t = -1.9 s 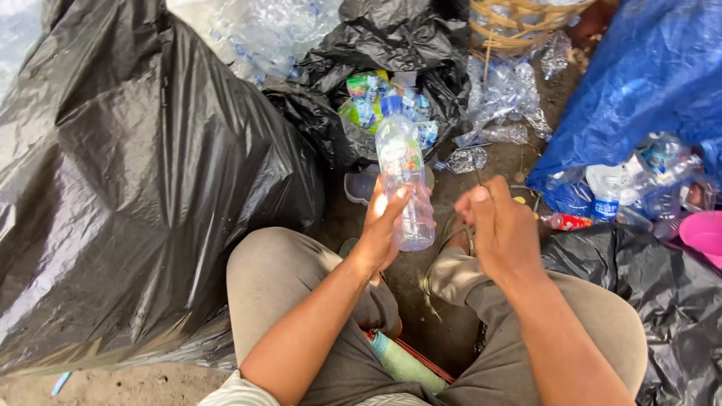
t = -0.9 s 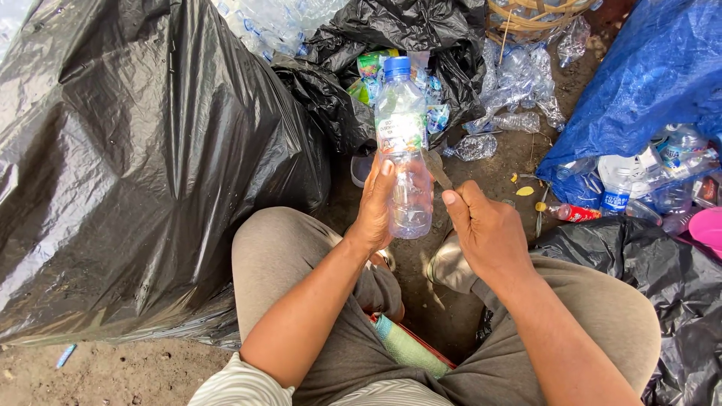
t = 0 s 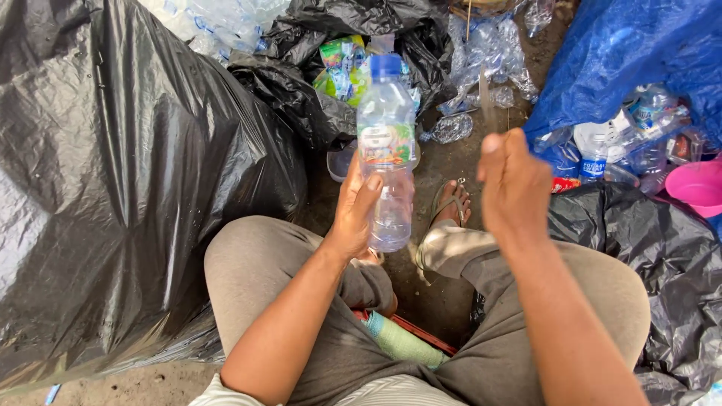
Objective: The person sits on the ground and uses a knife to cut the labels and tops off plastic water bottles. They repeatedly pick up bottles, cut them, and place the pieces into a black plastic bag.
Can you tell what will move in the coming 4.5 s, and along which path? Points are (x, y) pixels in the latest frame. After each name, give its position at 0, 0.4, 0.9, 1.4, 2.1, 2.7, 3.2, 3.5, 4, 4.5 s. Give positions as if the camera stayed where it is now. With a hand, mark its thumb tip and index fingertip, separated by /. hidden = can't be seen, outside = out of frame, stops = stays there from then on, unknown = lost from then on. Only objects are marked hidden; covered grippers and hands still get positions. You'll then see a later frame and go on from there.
knife with wooden handle: (489, 118) (485, 158) (542, 115) (546, 114) (548, 130) outside outside outside (448, 204) (506, 137)
tall clear plastic bottle: (387, 160) (410, 171) (436, 192) (432, 197) (429, 211) (418, 204) (401, 170) (413, 206) (431, 251) (417, 223)
small blue bottle cap: (386, 64) (420, 87) (474, 126) (486, 155) (492, 175) (684, 305) outside hidden hidden hidden
white and green bottle label: (386, 144) (410, 154) (441, 183) (432, 195) (435, 205) (416, 203) (396, 146) (402, 172) (422, 214) (457, 180)
left hand: (381, 176)/(383, 138) (412, 201)/(409, 155) (426, 206)/(436, 180) (422, 222)/(421, 181) (418, 231)/(426, 194) (407, 221)/(416, 175) (395, 155)/(396, 163) (398, 184)/(391, 206) (419, 222)/(391, 232) (411, 245)/(408, 211)
right hand: (489, 136)/(486, 158) (445, 160)/(475, 174) (482, 141)/(504, 158) (488, 158)/(528, 162) (500, 189)/(535, 172) (677, 319)/outside outside (696, 378)/outside (429, 226)/(450, 218) (463, 178)/(488, 177)

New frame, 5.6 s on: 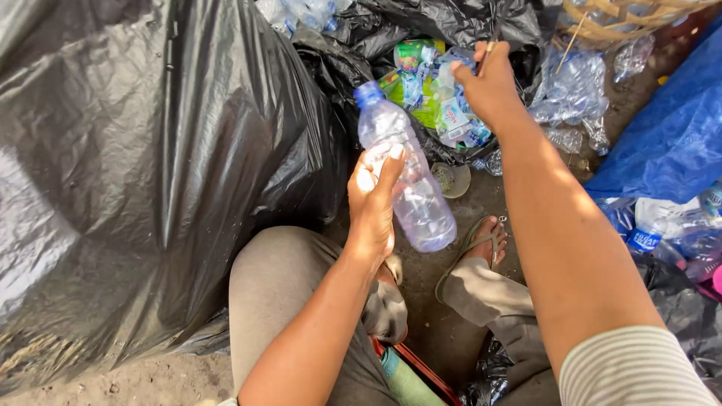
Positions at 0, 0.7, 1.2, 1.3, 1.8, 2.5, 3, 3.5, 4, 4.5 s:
knife with wooden handle: (491, 45) (453, 183) (437, 242) (434, 252) (446, 248) (528, 226) (618, 263) (642, 329) (632, 328) (641, 345)
tall clear plastic bottle: (404, 171) (439, 223) (417, 227) (418, 228) (416, 230) (436, 237) (509, 271) (506, 307) (505, 323) (519, 329)
left hand: (398, 161)/(398, 149) (442, 228)/(425, 195) (421, 229)/(403, 207) (422, 230)/(404, 207) (421, 230)/(402, 209) (433, 233)/(415, 220) (500, 273)/(493, 248) (508, 295)/(493, 274) (484, 286)/(487, 270) (504, 287)/(497, 284)
right hand: (459, 67)/(482, 62) (536, 241)/(539, 255) (464, 258)/(477, 258) (450, 258)/(456, 264) (457, 253)/(460, 259) (526, 244)/(527, 266) (542, 272)/(582, 285) (557, 337)/(596, 350) (554, 341)/(592, 355) (585, 354)/(597, 353)

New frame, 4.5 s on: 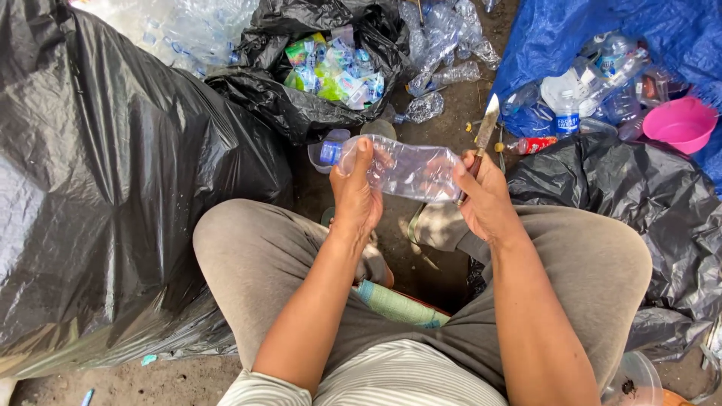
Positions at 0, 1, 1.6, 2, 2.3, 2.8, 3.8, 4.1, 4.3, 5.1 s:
knife with wooden handle: (484, 138) (507, 129) (482, 134) (439, 141) (441, 135) (472, 139) (446, 157) (615, 132) (665, 199) hidden
tall clear plastic bottle: (398, 169) (410, 160) (395, 175) (391, 195) (397, 199) (331, 123) hidden hidden hidden hidden
left hand: (364, 140)/(364, 143) (420, 176)/(413, 171) (362, 153)/(366, 146) (374, 158)/(367, 159) (381, 164)/(377, 164) (291, 84)/(295, 84) (334, 207)/(331, 184) (327, 211)/(324, 190) (325, 209)/(322, 187) (313, 216)/(306, 195)
right hand: (453, 165)/(467, 163) (461, 150)/(489, 153) (438, 167)/(467, 164) (399, 184)/(430, 180) (406, 179)/(434, 173) (440, 163)/(456, 170) (426, 174)/(440, 170) (563, 147)/(582, 150) (616, 206)/(630, 215) (486, 253)/(509, 251)

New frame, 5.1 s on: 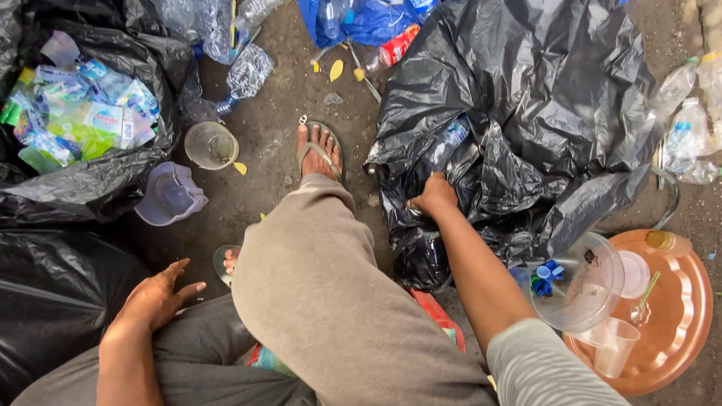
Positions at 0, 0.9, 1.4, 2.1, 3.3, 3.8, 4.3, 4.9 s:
knife with wooden handle: hidden (475, 182) (550, 203) outside outside outside outside outside
short clear plastic bottle: (444, 147) (446, 162) (387, 193) (93, 347) (78, 270) (88, 289) (137, 236) (140, 232)
wide blue bottle cap: hidden (455, 130) (336, 129) (24, 333) outside outside outside outside
blue bottle label: (453, 134) (448, 152) (372, 232) outside (16, 299) (40, 298) (122, 239) (140, 222)
left hand: (200, 288)/(183, 262) (205, 281)/(191, 254) (187, 310)/(144, 254) (119, 353)/(33, 339) (94, 285)/(54, 234) (92, 281)/(82, 268) (160, 240)/(133, 242) (142, 230)/(142, 227)
right hand: (413, 201)/(435, 184) (440, 190)/(460, 191) (407, 272)/(490, 233) (8, 359)/(31, 326) (9, 273)/(4, 265) (16, 255)/outside (19, 221)/outside (20, 205)/outside

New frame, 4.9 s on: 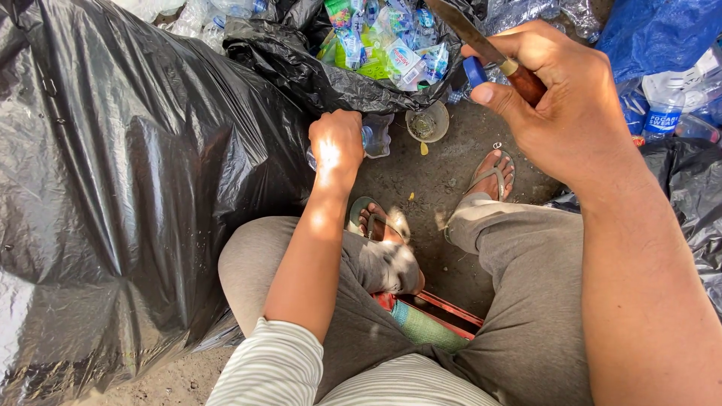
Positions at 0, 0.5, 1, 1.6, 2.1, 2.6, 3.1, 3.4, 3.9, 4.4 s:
knife with wooden handle: (491, 53) (509, 48) (511, 52) (509, 57) (503, 62) (503, 63) (501, 66) (501, 66) (505, 66) (687, 110)
short clear plastic bottle: (344, 142) (345, 141) (347, 139) (348, 138) (348, 138) (349, 138) (348, 136) (348, 135) (349, 134) (352, 116)
wide blue bottle cap: (475, 72) (490, 60) (492, 61) (489, 68) (487, 74) (487, 75) (485, 78) (486, 79) (489, 79) (627, 77)
blue bottle label: (367, 138) (365, 136) (368, 135) (369, 134) (369, 134) (369, 134) (367, 133) (367, 132) (368, 131) (365, 118)
left hand: (343, 141)/(346, 139) (346, 142)/(347, 135) (360, 153)/(351, 134) (362, 154)/(353, 132) (362, 153)/(352, 132) (363, 153)/(354, 130) (362, 152)/(353, 129) (362, 153)/(352, 130) (362, 150)/(353, 126) (370, 137)/(347, 116)
right hand: (481, 97)/(479, 55) (484, 81)/(503, 45) (489, 79)/(508, 45) (484, 89)/(502, 50) (478, 94)/(501, 56) (478, 96)/(501, 58) (478, 99)/(499, 60) (477, 99)/(500, 60) (479, 98)/(503, 59) (618, 97)/(659, 122)

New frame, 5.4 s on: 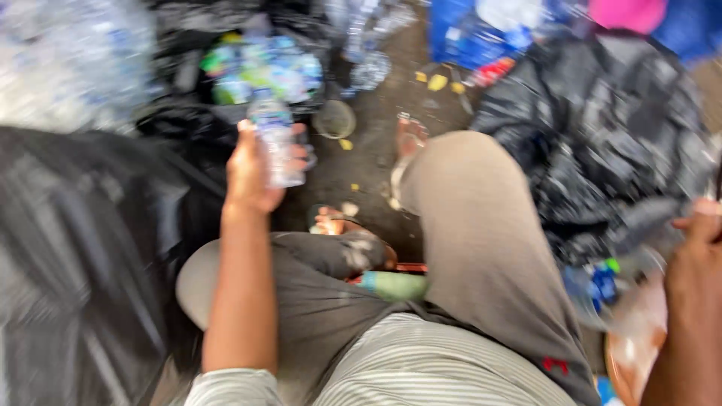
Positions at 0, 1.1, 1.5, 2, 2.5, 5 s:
knife with wooden handle: hidden (331, 209) (332, 202) (336, 192) (373, 170) hidden
short clear plastic bottle: (276, 141) (281, 190) (301, 188) (309, 185) (345, 198) (309, 163)
blue bottle label: (271, 120) (274, 180) (294, 177) (301, 175) (337, 180) hidden
left hand: (241, 128)/(284, 124) (242, 190)/(265, 154) (262, 188)/(291, 161) (324, 190)/(315, 161) (326, 192)/(343, 174) (317, 155)/(276, 140)
right hand: (688, 222)/(702, 207) (346, 224)/(352, 214) (341, 219)/(350, 209) (341, 198)/(350, 189) (351, 185)/(367, 166) (273, 184)/(268, 153)

